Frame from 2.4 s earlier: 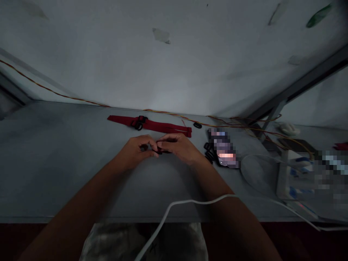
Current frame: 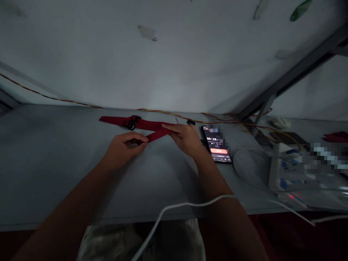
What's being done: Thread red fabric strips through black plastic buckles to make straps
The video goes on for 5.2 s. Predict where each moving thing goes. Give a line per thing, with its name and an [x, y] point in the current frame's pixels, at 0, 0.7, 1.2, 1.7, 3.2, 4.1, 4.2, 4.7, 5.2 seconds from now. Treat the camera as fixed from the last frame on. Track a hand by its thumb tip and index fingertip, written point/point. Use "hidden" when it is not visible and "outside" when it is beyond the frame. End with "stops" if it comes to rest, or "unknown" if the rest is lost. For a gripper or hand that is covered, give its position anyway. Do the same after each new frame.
red fabric strip: [153, 136] [162, 119] [157, 141] [159, 133] hidden hidden hidden hidden hidden
red fabric strip: [126, 123] [126, 123] [126, 123] [122, 131] [150, 157] [155, 144] [157, 144] [154, 159] [156, 160]
black plastic buckle: [132, 125] [132, 125] [132, 125] [132, 132] [153, 154] [147, 137] [148, 138] [150, 153] [152, 156]
black plastic buckle: [127, 123] [127, 123] [127, 123] [125, 131] hidden hidden hidden hidden hidden
left hand: [148, 144]/[148, 141] [184, 160]/[184, 156] [143, 142]/[151, 141] [124, 133]/[126, 127] [150, 146]/[150, 148] [144, 140]/[145, 137] [142, 137]/[142, 128] [147, 146]/[152, 148] [151, 154]/[150, 158]
right hand: [169, 131]/[160, 126] [181, 121]/[173, 113] [171, 143]/[166, 145] [162, 137]/[158, 138] [150, 147]/[146, 141] [149, 137]/[152, 131] [150, 139]/[153, 131] [153, 155]/[154, 141] [154, 155]/[157, 143]

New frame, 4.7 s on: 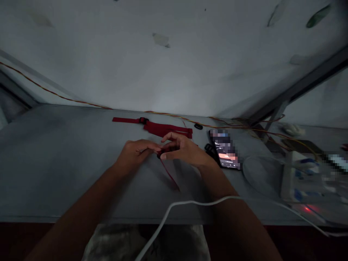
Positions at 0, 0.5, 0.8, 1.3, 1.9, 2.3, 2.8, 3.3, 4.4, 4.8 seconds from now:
red fabric strip: [163, 161] [165, 162] [164, 159] [165, 153] [159, 140] [156, 139] [155, 143] [152, 143] [166, 135] [196, 113]
black plastic buckle: [160, 155] [162, 158] [162, 156] [161, 153] [161, 139] [166, 135] [179, 138] hidden hidden hidden
black plastic buckle: hidden hidden hidden hidden [155, 143] [147, 141] [147, 138] [144, 136] [147, 145] hidden
left hand: [156, 148]/[161, 151] [160, 156]/[159, 160] [160, 158]/[158, 156] [158, 156]/[156, 154] [154, 149]/[151, 147] [153, 144]/[147, 145] [147, 136]/[142, 134] [146, 134]/[149, 132] [155, 147]/[156, 139] [194, 171]/[202, 167]
right hand: [162, 157]/[162, 143] [163, 157]/[166, 145] [161, 154]/[165, 148] [158, 147]/[161, 147] [161, 140]/[161, 139] [166, 136]/[165, 135] [173, 137]/[169, 139] [169, 146]/[162, 138] [187, 123]/[180, 119] [209, 117]/[206, 106]

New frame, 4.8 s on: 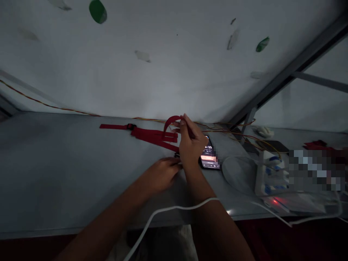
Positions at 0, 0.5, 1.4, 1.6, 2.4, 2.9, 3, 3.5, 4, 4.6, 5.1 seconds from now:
red fabric strip: [172, 119] [149, 138] hidden hidden hidden hidden hidden hidden hidden hidden hidden
red fabric strip: [125, 127] [125, 127] [120, 153] [142, 147] [144, 154] [146, 154] [145, 155] [142, 142] [143, 146] [146, 155] [152, 156]
black plastic buckle: [133, 127] [133, 127] [131, 150] [142, 137] hidden hidden hidden hidden hidden hidden [145, 152]
black plastic buckle: [129, 126] [129, 126] [124, 148] [137, 138] hidden hidden hidden hidden hidden hidden hidden
left hand: [177, 173]/[185, 169] [129, 139]/[133, 137] [118, 148]/[125, 141] [138, 139]/[141, 132] [140, 146]/[142, 150] [139, 145]/[139, 148] [137, 145]/[139, 147] [142, 148]/[141, 147] [137, 143]/[141, 140] [139, 147]/[145, 146] [143, 152]/[143, 157]
right hand: [185, 122]/[183, 113] [169, 146]/[162, 148] [135, 154]/[132, 140] [143, 142]/[142, 135] [144, 142]/[141, 142] [144, 146]/[142, 145] [145, 146]/[143, 145] [145, 145]/[145, 137] [144, 143]/[144, 136] [144, 151]/[147, 142] [146, 151]/[149, 145]

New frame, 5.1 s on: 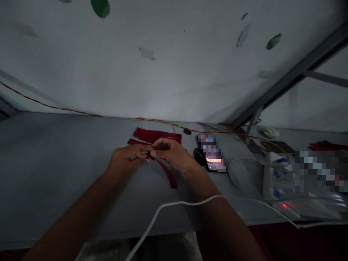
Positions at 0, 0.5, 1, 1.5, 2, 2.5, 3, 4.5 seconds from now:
red fabric strip: [158, 160] [156, 160] [154, 149] [156, 151] [154, 152] [149, 151] [155, 156] [160, 161]
black plastic buckle: [151, 155] [151, 157] [153, 141] [169, 134] hidden hidden hidden hidden
black plastic buckle: hidden hidden [146, 144] [145, 152] [137, 146] [129, 152] [129, 159] hidden
left hand: [148, 155]/[148, 160] [153, 164]/[146, 159] [147, 150]/[143, 146] [149, 153]/[146, 149] [144, 146]/[145, 144] [143, 151]/[143, 147] [145, 158]/[139, 162] [149, 156]/[156, 151]
right hand: [152, 154]/[154, 147] [149, 151]/[151, 149] [153, 142]/[155, 143] [169, 135]/[168, 134] [152, 149]/[145, 148] [170, 132]/[164, 131] [168, 133]/[161, 131] [162, 143]/[162, 133]

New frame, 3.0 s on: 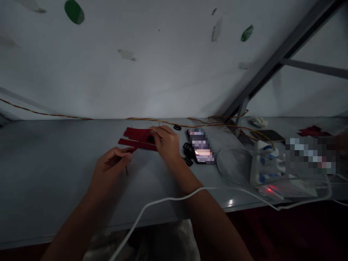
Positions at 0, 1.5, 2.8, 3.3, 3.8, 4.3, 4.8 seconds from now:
red fabric strip: [142, 146] [142, 146] [134, 148] [131, 148] stops
red fabric strip: [130, 150] [144, 156] [125, 156] stops
red fabric strip: [144, 137] [146, 136] [129, 138] [126, 137] [135, 136] [135, 133] [133, 133]
left hand: [131, 155]/[126, 159] [139, 153]/[146, 149] [136, 149]/[138, 134] [143, 151]/[142, 136] [146, 138]/[145, 137] [143, 132]/[144, 133] [144, 131]/[144, 132]
right hand: [154, 130]/[147, 129] [152, 140]/[152, 131] [154, 144]/[149, 144] [155, 137]/[150, 136] [154, 139]/[148, 135] [150, 133]/[148, 129] [149, 135]/[149, 127]

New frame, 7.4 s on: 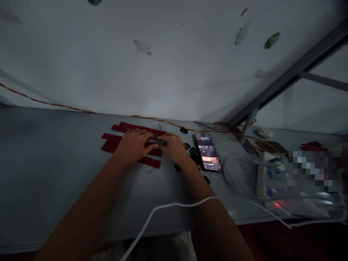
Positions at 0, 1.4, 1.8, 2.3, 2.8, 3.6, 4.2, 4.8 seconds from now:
left hand: [155, 144]/[152, 139] [153, 137]/[151, 141] [152, 141]/[152, 141] [151, 136]/[152, 141] [153, 140]/[153, 142] [151, 142]/[150, 142] [149, 141]/[149, 142] [144, 134]/[145, 136]

